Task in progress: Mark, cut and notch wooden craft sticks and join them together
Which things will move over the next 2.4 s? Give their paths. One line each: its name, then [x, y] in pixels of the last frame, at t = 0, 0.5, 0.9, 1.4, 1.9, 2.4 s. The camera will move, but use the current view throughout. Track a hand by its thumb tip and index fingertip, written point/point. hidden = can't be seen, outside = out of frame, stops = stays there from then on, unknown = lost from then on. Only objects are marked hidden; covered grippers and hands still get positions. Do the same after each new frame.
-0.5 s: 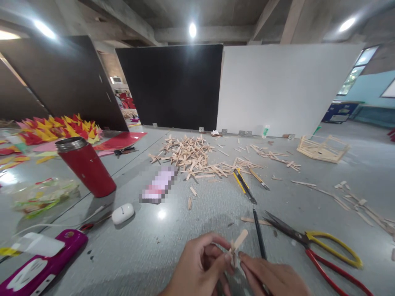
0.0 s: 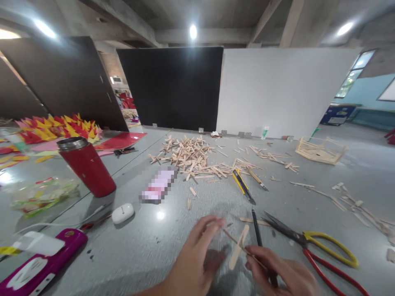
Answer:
notched wooden craft stick: [233, 246] [228, 249] [236, 264] [234, 263] [236, 258] [239, 271]
notched wooden craft stick: [239, 250] [241, 244] [253, 270] [252, 267] [254, 271] [259, 278]
notched wooden craft stick: hidden [233, 249] [242, 274] [248, 277] [246, 277] [248, 281]
left hand: [224, 249]/[227, 224] [235, 249]/[232, 275] [240, 258]/[240, 295] [239, 263]/[248, 295] [245, 268]/outside [250, 286]/outside

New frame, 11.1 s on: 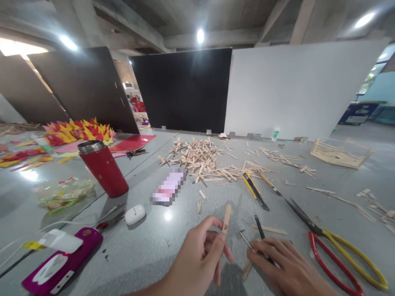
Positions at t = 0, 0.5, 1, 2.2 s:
notched wooden craft stick: [226, 222] [232, 229] [228, 230] [254, 282]
notched wooden craft stick: [248, 268] [270, 247] [270, 249] [269, 286]
notched wooden craft stick: [248, 243] [258, 241] [263, 253] [274, 295]
left hand: [233, 227]/[227, 236] [234, 230]/[229, 246] [232, 234]/[232, 249] [246, 281]/outside
right hand: [280, 269]/[247, 260] [270, 247]/[263, 249] [265, 246]/[260, 253] [254, 278]/[256, 294]

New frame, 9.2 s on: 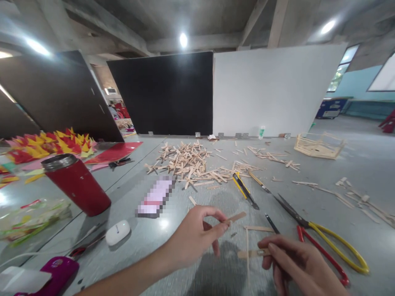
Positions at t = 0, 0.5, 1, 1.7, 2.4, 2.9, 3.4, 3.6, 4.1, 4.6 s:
notched wooden craft stick: [232, 220] [252, 247] [282, 242] [270, 244] [287, 248] [287, 249] [270, 287] [271, 291] [275, 266] [275, 252]
notched wooden craft stick: [254, 253] [276, 275] [265, 286] [249, 249] [251, 242] [250, 244] [241, 265] [241, 258] [242, 262] [243, 250]
notched wooden craft stick: [248, 250] [241, 281] [238, 263] [240, 234] [243, 236] [245, 232] [248, 248] [247, 250] [253, 269] [247, 245]
left hand: [231, 223]/[226, 229] [258, 269]/[248, 277] [262, 280]/[249, 267] [244, 245]/[237, 238] [246, 251]/[243, 245] [244, 246]/[239, 239] [259, 270]/[248, 250] [258, 262]/[253, 266] [261, 276]/[247, 256] [260, 266]/[245, 258]
right hand: [267, 241]/[255, 250] [279, 228]/[262, 255] [285, 234]/[282, 250] [263, 244]/[262, 266] [261, 246]/[270, 265] [262, 246]/[269, 265] outside/[240, 264] outside/[246, 267] [255, 268]/[257, 278] [254, 258]/[263, 280]

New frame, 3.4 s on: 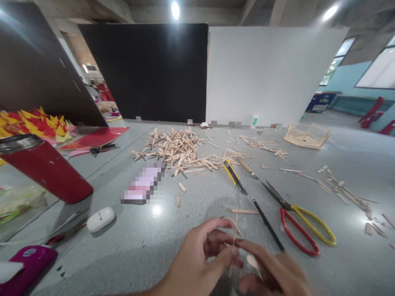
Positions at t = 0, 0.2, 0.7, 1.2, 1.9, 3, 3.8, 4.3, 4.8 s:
notched wooden craft stick: [252, 262] [254, 265] [258, 244] [259, 232] [257, 232] [263, 235] [276, 223] [281, 232] hidden
notched wooden craft stick: [227, 244] [228, 238] [228, 242] [230, 231] [232, 233] [229, 235] [245, 214] [246, 221] hidden
notched wooden craft stick: [235, 229] [234, 231] [239, 247] [234, 226] [232, 226] [232, 232] [216, 204] [224, 220] [240, 232]
left hand: [243, 249]/[235, 230] [244, 241]/[238, 245] [245, 254]/[233, 236] [245, 245]/[231, 238] [230, 238]/[230, 219] [251, 254]/[251, 262] [226, 210]/[223, 218] [228, 226]/[225, 246] [245, 242]/[239, 264]
right hand: [237, 281]/[227, 244] [243, 271]/[232, 245] [240, 246]/[241, 255] [240, 238]/[247, 255] [241, 243]/[249, 259] [242, 241]/[250, 263] [258, 223]/[265, 247] [261, 232]/[267, 255] unknown

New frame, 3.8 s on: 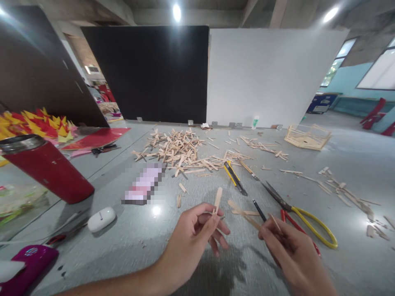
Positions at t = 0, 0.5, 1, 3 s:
notched wooden craft stick: [276, 224] [282, 234] hidden [269, 251]
notched wooden craft stick: [246, 215] [247, 223] hidden [243, 246]
notched wooden craft stick: [217, 206] [224, 221] [240, 233] [226, 220]
left hand: [226, 211]/[223, 220] [228, 227]/[225, 248] [245, 243]/[239, 266] [223, 232]/[231, 222]
right hand: [258, 224]/[265, 249] [261, 234]/[267, 257] unknown

